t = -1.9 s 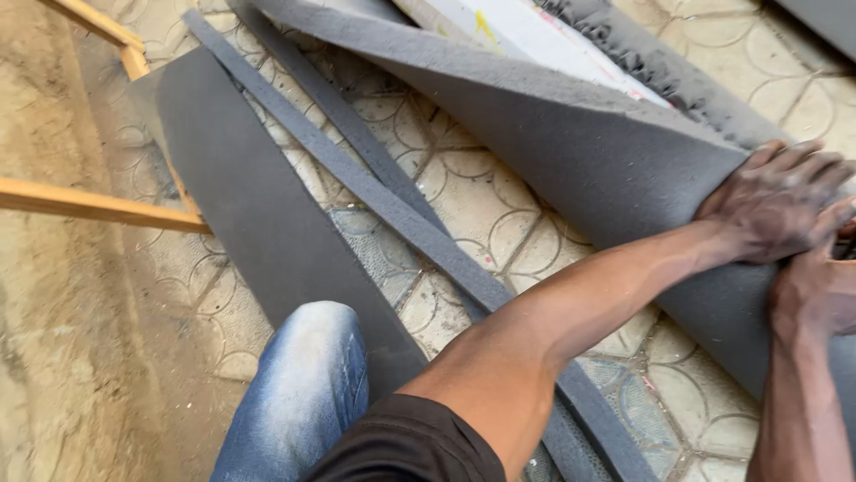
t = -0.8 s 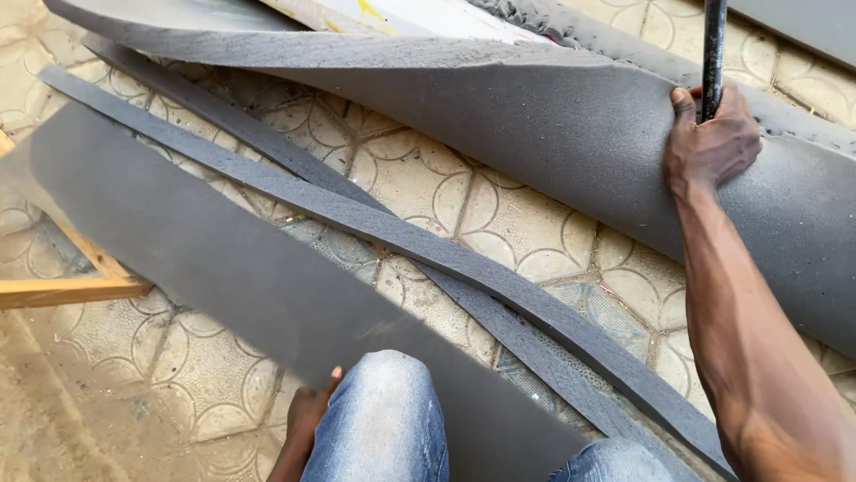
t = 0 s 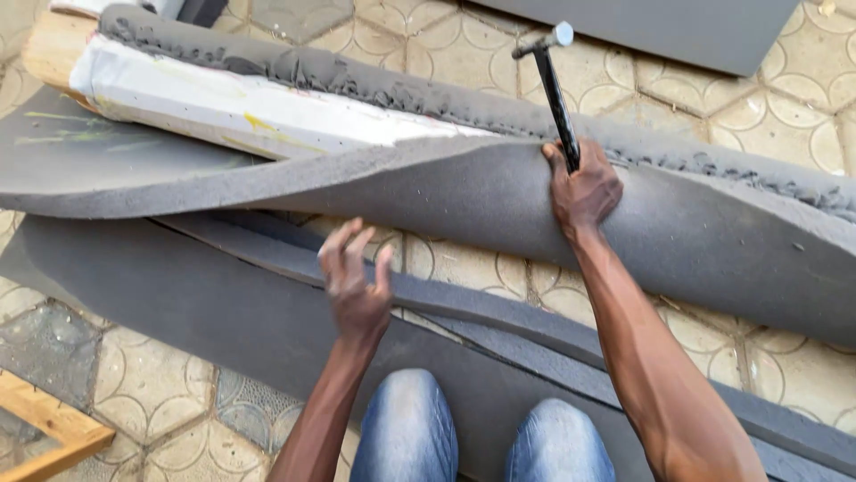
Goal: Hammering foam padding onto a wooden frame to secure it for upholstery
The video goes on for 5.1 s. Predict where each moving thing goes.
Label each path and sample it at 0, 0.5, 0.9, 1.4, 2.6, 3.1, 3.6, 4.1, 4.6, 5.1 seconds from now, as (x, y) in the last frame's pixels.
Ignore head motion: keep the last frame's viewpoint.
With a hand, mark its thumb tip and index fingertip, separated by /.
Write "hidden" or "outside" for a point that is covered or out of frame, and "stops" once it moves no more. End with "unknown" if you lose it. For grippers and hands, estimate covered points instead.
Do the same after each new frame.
black-handled bolt-head hammer: (555, 96) (562, 86) (550, 58) (527, 87) (523, 89) (600, 292) (588, 214) (514, 158) (550, 144) (561, 188)
thick grey foam padding sheet: (548, 208) (511, 180) (506, 186) (499, 200) (488, 202) (497, 200) (500, 199) (491, 199) (498, 201) (491, 214)
left hand: (387, 249)/(373, 229) (500, 127)/(467, 118) (495, 124)/(463, 114) (494, 129)/(475, 134) (498, 136)/(484, 106) (497, 133)/(483, 104) (498, 129)/(484, 104) (495, 131)/(483, 111) (493, 138)/(481, 114) (490, 147)/(477, 124)
right hand: (540, 147)/(563, 151) (549, 136)/(565, 142) (536, 120)/(556, 120) (501, 144)/(535, 140) (508, 141)/(541, 134) (627, 362)/(561, 340) (586, 285)/(601, 222) (528, 199)/(522, 164) (558, 202)/(572, 157) (574, 243)/(572, 198)

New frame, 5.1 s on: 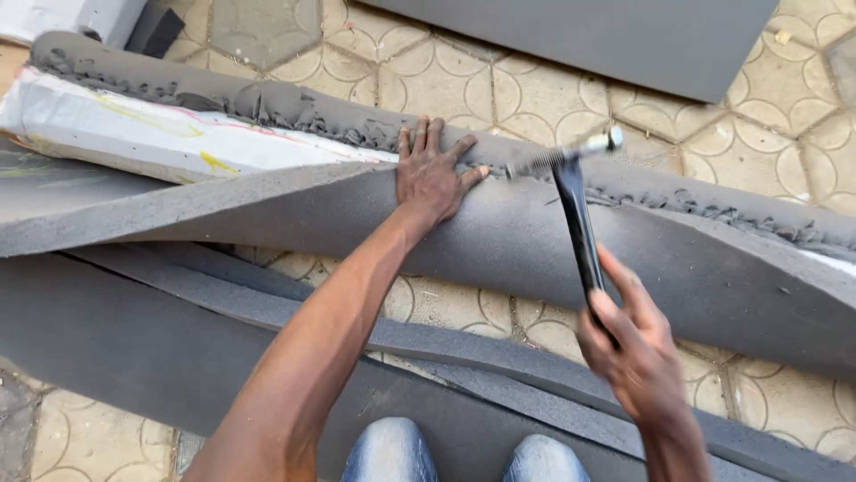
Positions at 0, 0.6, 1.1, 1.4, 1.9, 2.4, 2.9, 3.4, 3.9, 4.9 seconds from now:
black-handled bolt-head hammer: (580, 234) (598, 232) (525, 207) (602, 205) (729, 342) (548, 219) (544, 228) (568, 225) (611, 236) (509, 255)
thick grey foam padding sheet: (488, 234) (493, 238) (490, 245) (497, 240) (507, 257) (494, 252) (492, 255) (497, 263) (495, 260) (483, 265)
left hand: (488, 165)/(471, 135) (481, 177)/(471, 150) (479, 182)/(474, 163) (477, 185)/(472, 159) (487, 202)/(479, 174) (476, 195)/(477, 176) (471, 199)/(477, 181) (476, 201)/(475, 185) (477, 200)/(465, 180) (447, 186)/(443, 166)
right hand: (598, 300)/(589, 242) (611, 312)/(625, 255) (542, 241)/(538, 215) (604, 250)/(616, 223) (780, 408)/(723, 359) (567, 262)/(567, 224) (570, 270)/(569, 238) (602, 275)/(585, 246) (636, 297)/(626, 255) (534, 294)/(528, 258)

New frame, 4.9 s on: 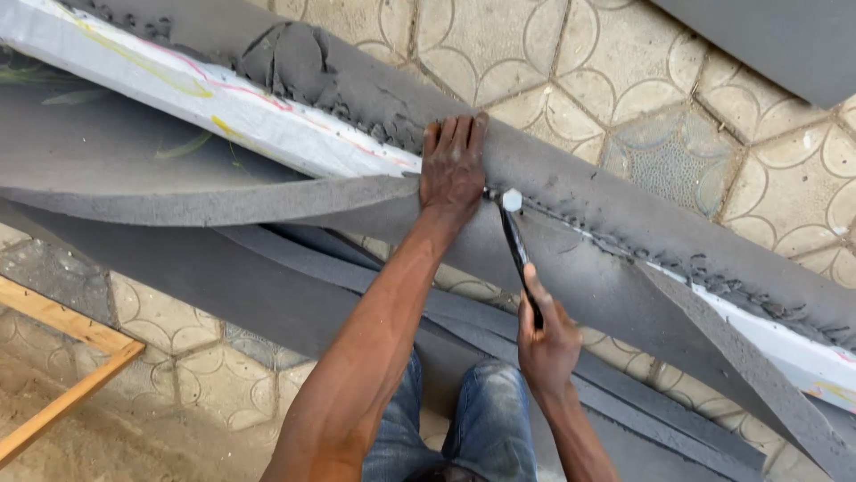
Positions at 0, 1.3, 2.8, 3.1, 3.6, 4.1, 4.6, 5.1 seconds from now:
black-handled bolt-head hammer: (518, 254) outside (606, 301) (579, 291) (587, 291) (598, 303) (613, 307) (559, 289)
thick grey foam padding sheet: (491, 248) (524, 260) (518, 264) (513, 261) stops
left hand: (480, 142)/(482, 114) (539, 233)/(533, 139) (535, 224)/(525, 147) (532, 224)/(522, 148) (530, 221)/(521, 146) (526, 222)/(518, 147) (526, 221)/(517, 143) (526, 216)/(517, 151)
right hand: (528, 298)/(532, 271) outside (601, 373)/(613, 328) (579, 347)/(597, 312) (579, 345)/(606, 312) (588, 358)/(612, 333) (598, 359)/(616, 346) (554, 339)/(569, 311)

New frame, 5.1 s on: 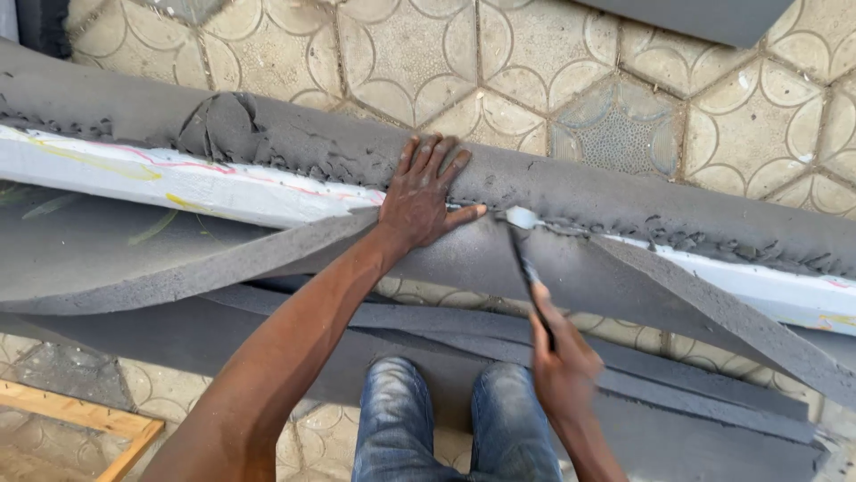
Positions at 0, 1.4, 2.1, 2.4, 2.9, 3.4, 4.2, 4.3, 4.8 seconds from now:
black-handled bolt-head hammer: (528, 274) (547, 269) (525, 264) (557, 224) (547, 168) (596, 138) (601, 138) (630, 231) (813, 435)
thick grey foam padding sheet: (481, 254) (482, 249) (478, 252) (481, 257) (489, 246) (547, 232) (545, 236) (521, 234) (498, 238)
left hand: (485, 211)/(464, 150) (486, 200)/(464, 143) (483, 199)/(464, 141) (488, 213)/(470, 158) (504, 217)/(510, 156) (537, 192)/(526, 182) (555, 197)/(539, 125) (532, 199)/(512, 129) (513, 196)/(493, 137)
right hand: (535, 324)/(541, 294) (556, 325)/(568, 287) (528, 312)/(540, 280) (539, 271)/(549, 264) (517, 218)/(537, 226) (573, 190)/(586, 203) (592, 207)/(574, 210) (641, 279)/(604, 307) (698, 455)/outside

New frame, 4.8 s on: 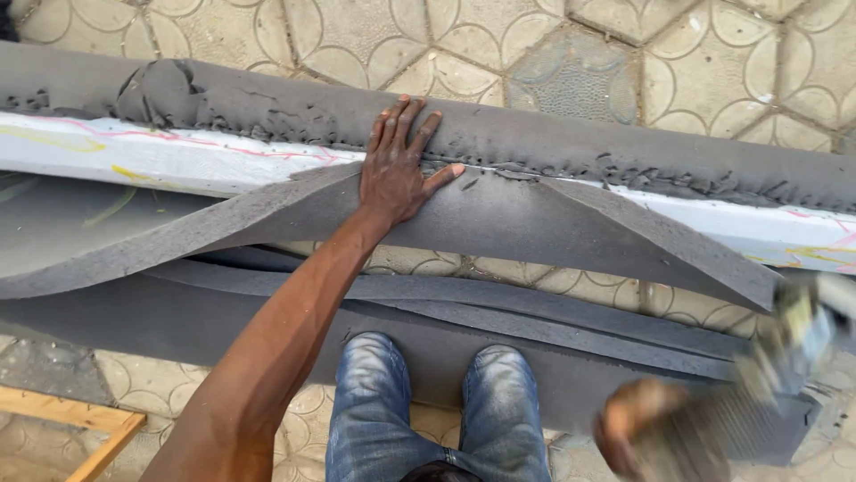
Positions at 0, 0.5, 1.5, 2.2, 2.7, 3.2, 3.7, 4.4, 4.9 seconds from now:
black-handled bolt-head hammer: (762, 368) (509, 229) hidden (472, 207) (517, 211) (464, 100) (450, 56) (458, 60) (451, 53)
thick grey foam padding sheet: (455, 214) (445, 214) (450, 213) (443, 215) (450, 213) (435, 226) (492, 200) (410, 200) (375, 206)
left hand: (463, 170)/(437, 112) (454, 170)/(426, 114) (446, 161)/(425, 112) (434, 162)/(422, 115) (433, 164)/(417, 115) (440, 159)/(432, 116) (377, 195)/(375, 186) (232, 238)/(235, 219) (172, 175)/(126, 198)
right hand: (658, 403)/(632, 438) (515, 285)/(527, 247) unknown

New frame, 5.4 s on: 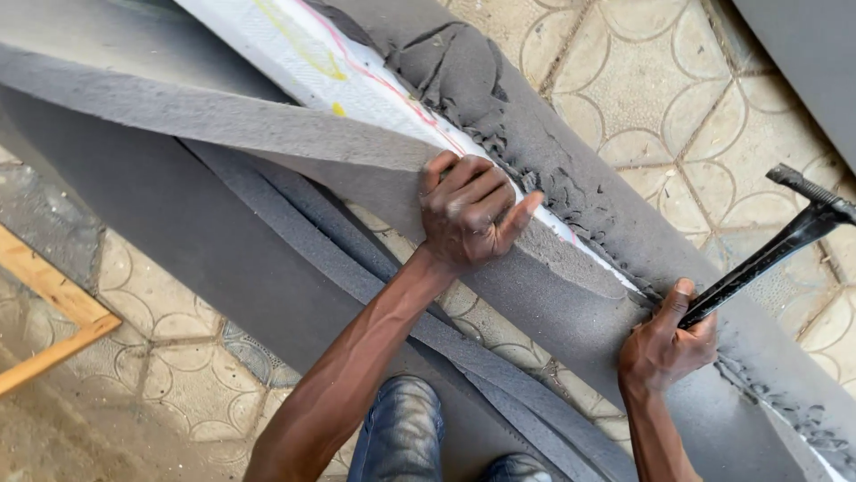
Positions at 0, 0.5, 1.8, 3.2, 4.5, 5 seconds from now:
black-handled bolt-head hammer: (762, 260) (728, 269) (619, 180) (629, 165) (626, 185) (665, 200)
thick grey foam padding sheet: (609, 348) (612, 359) (685, 370) (689, 359) (603, 430) (602, 407)
left hand: (540, 192)/(520, 200) (562, 161)/(529, 135) (615, 156)/(603, 105) (630, 110)/(617, 65) (562, 227)/(574, 200) (516, 248)/(486, 188)
right hand: (689, 284)/(670, 317) (659, 299)/(648, 325) (558, 214)/(584, 255) (550, 196)/(578, 241) (551, 229)/(570, 268) (546, 235)/(577, 281)

